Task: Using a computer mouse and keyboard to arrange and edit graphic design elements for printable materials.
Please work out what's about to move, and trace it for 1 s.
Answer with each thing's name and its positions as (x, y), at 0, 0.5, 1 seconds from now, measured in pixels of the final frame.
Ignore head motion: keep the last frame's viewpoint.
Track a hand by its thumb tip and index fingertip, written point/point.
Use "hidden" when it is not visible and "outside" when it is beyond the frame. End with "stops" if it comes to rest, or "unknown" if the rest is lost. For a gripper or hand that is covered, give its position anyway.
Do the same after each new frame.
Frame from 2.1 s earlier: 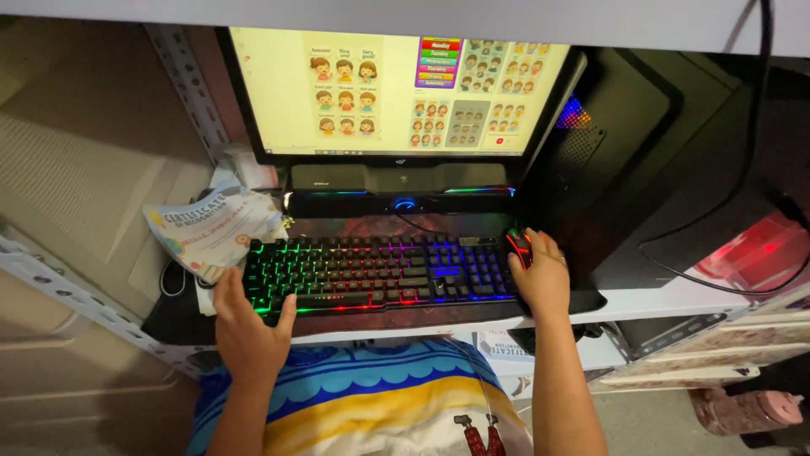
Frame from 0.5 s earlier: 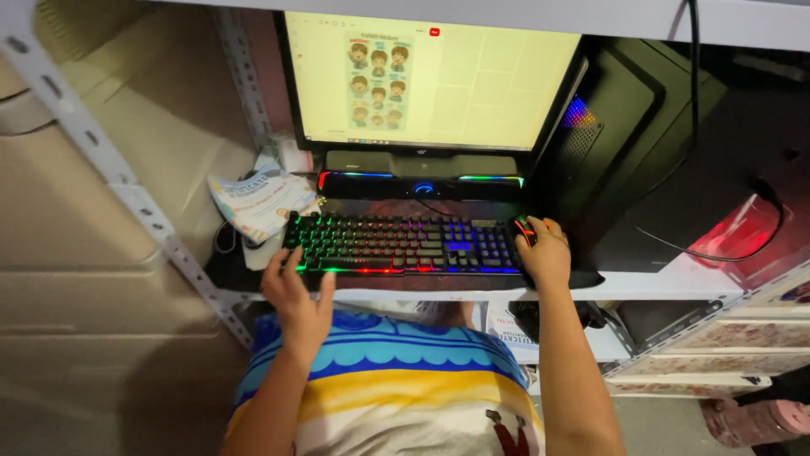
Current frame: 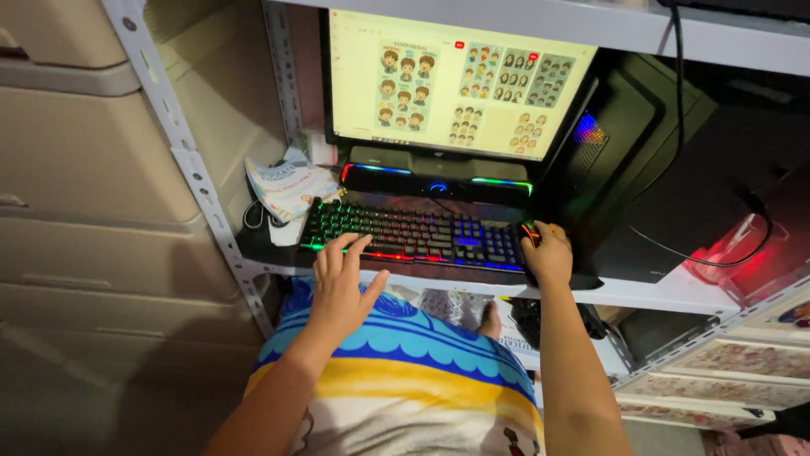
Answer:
left hand: (388, 272)/(369, 239) (364, 294)/(352, 296) (344, 274)/(344, 268)

